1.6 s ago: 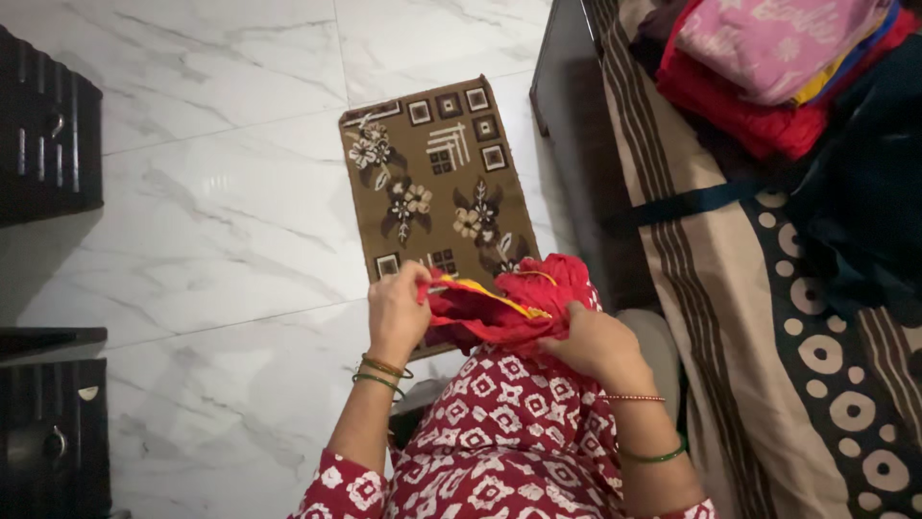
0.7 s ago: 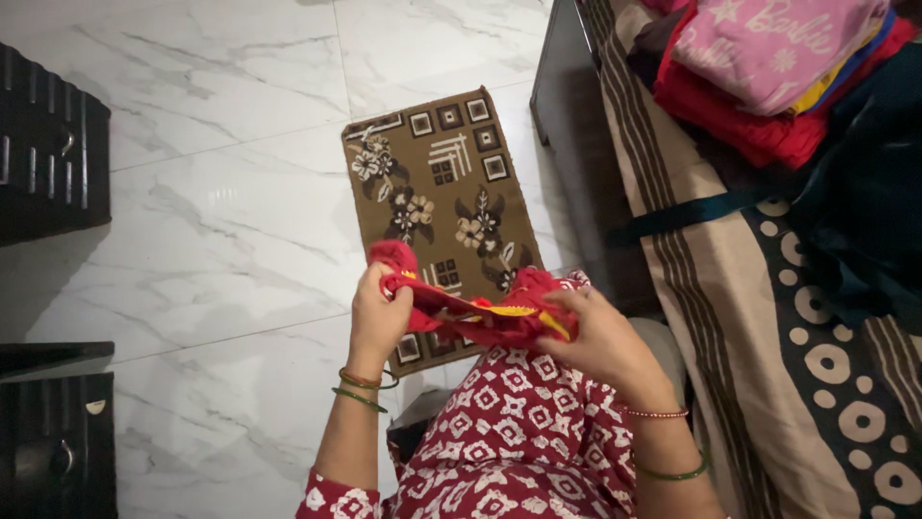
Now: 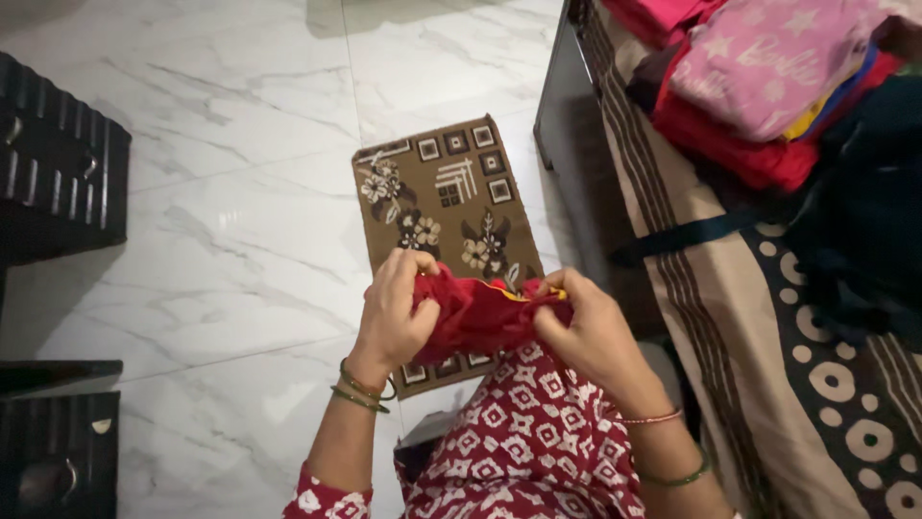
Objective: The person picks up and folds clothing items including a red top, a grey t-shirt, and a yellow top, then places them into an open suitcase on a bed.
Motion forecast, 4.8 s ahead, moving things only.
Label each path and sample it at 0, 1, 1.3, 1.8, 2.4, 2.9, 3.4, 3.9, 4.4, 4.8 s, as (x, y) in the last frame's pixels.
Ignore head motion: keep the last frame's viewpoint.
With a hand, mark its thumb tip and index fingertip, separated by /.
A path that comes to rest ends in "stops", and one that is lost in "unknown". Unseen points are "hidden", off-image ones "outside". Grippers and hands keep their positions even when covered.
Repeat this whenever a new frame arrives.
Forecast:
red top with yellow yoke: (480, 314) (491, 269) (487, 280) (501, 301) (510, 249) (510, 276) (550, 325) (610, 323) (654, 303) (738, 302)
left hand: (426, 295)/(426, 270) (522, 267)/(486, 238) (503, 284)/(501, 250) (439, 273)/(449, 253) (524, 276)/(519, 217) (487, 200)/(524, 199) (511, 274)/(545, 276) (559, 321)/(596, 330) (521, 324)/(563, 319) (513, 370)/(489, 295)
right hand: (549, 310)/(549, 299) (550, 255)/(507, 253) (528, 282)/(557, 221) (533, 294)/(537, 266) (590, 253)/(540, 228) (511, 403)/(493, 350) (556, 359)/(564, 316) (638, 302)/(679, 299) (667, 309)/(698, 265) (693, 324)/(761, 294)

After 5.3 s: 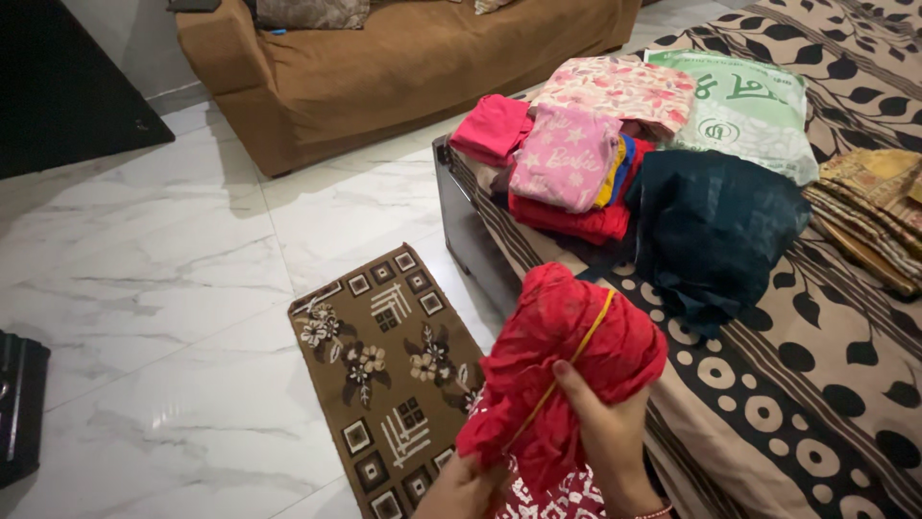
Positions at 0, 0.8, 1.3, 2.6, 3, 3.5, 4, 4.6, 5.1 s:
red top with yellow yoke: (565, 368) (548, 344) (477, 380) (526, 406) (557, 310) (597, 150) (603, 155) stops
left hand: (503, 466)/(506, 426) (467, 394)/(477, 364) (442, 412)/(477, 396) (513, 441)/(494, 403) (530, 351)/(498, 301) (575, 174)/(558, 158) (583, 183)/(554, 161) (573, 181)/(556, 161) (579, 207)/(563, 179)
right hand: (560, 367)/(584, 329) (523, 391)/(537, 358) (498, 439)/(500, 396) (561, 400)/(563, 382) (593, 307)/(597, 290) (593, 175)/(644, 141) (555, 152)/(567, 132) (561, 157)/(571, 144) (564, 150)/(573, 138)

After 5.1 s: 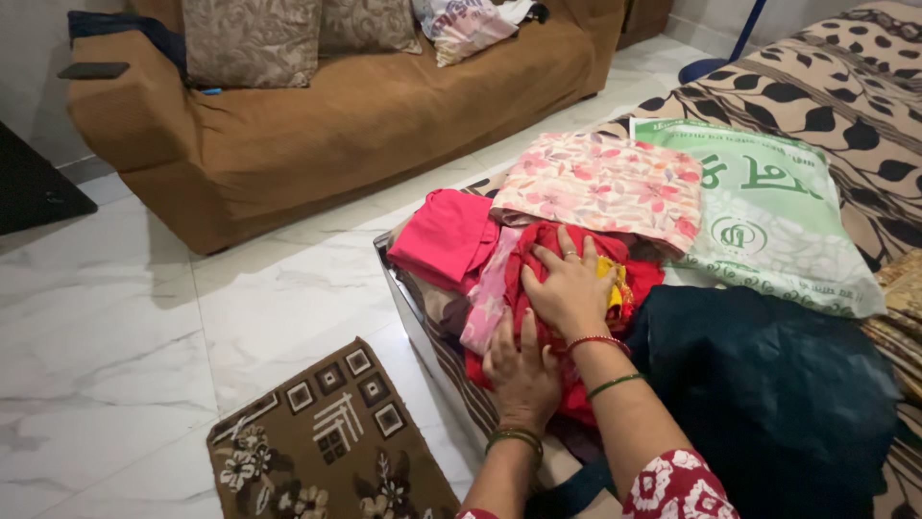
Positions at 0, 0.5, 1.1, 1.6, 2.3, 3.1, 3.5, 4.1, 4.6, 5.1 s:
red top with yellow yoke: (583, 277) (574, 276) (597, 301) stops
left hand: (552, 347)/(526, 311) (556, 350)/(528, 311) (562, 457)/(550, 399) outside outside/(757, 496) outside outside unknown
right hand: (524, 271)/(535, 248) (522, 270)/(535, 248) (663, 504)/(683, 453) outside outside outside outside unknown

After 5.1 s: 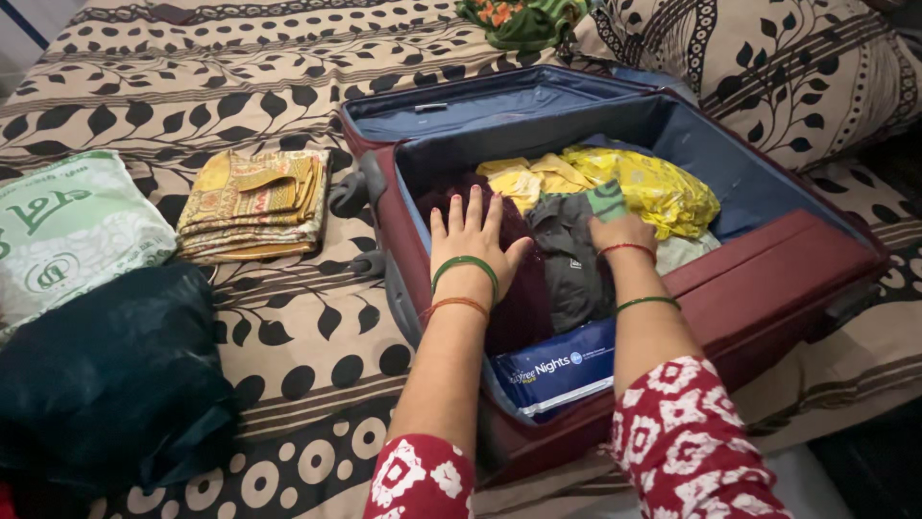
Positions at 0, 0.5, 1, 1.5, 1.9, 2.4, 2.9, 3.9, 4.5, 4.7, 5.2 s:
grey t-shirt with green print: (579, 252) (572, 177) (353, 399) outside outside outside outside outside outside outside outside
left hand: (528, 242)/(495, 193) (534, 225)/(492, 182) (326, 404)/(317, 324) outside outside outside outside outside outside outside unknown
right hand: (592, 217)/(627, 223) (603, 139)/(584, 141) (449, 262)/(435, 255) outside outside outside outside outside outside outside outside

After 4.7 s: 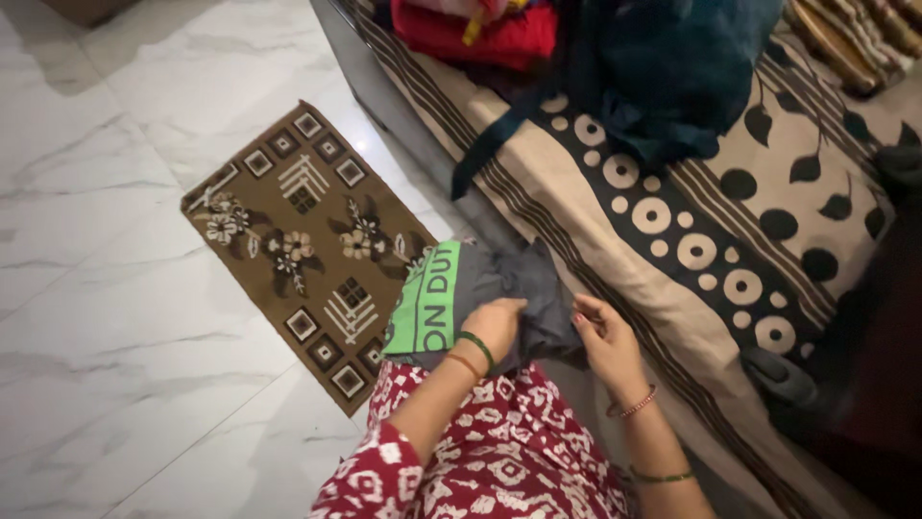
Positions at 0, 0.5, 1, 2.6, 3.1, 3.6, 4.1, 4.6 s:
grey t-shirt with green print: (478, 300) (348, 201) outside outside (591, 46) outside (562, 273) (575, 291)
left hand: (514, 314)/(525, 298) outside outside unknown
right hand: (578, 316)/(577, 296) (414, 136)/(400, 67) outside unknown

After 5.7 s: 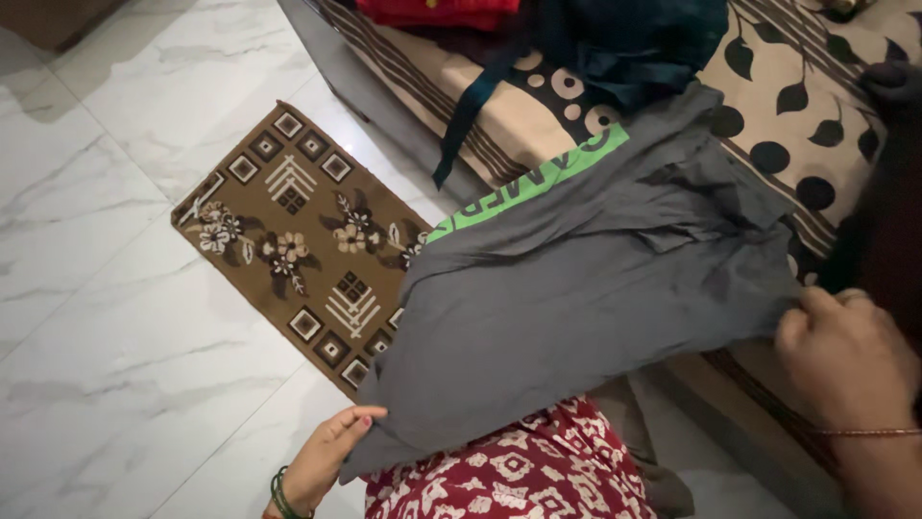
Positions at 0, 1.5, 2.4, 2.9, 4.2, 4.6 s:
grey t-shirt with green print: (576, 281) (554, 226) (514, 224) (635, 221) (707, 322) (702, 293)
left hand: (366, 417)/(378, 407) (396, 281)/(421, 291) (342, 209)/(338, 207) (446, 93)/(479, 128) (753, 254)/(787, 252) (559, 210)/(661, 219)
right hand: (803, 310)/(805, 298) (662, 148)/(714, 123) (680, 165)/(650, 172) (898, 184)/(833, 175) (777, 344)/(738, 301) (772, 304)/(742, 280)

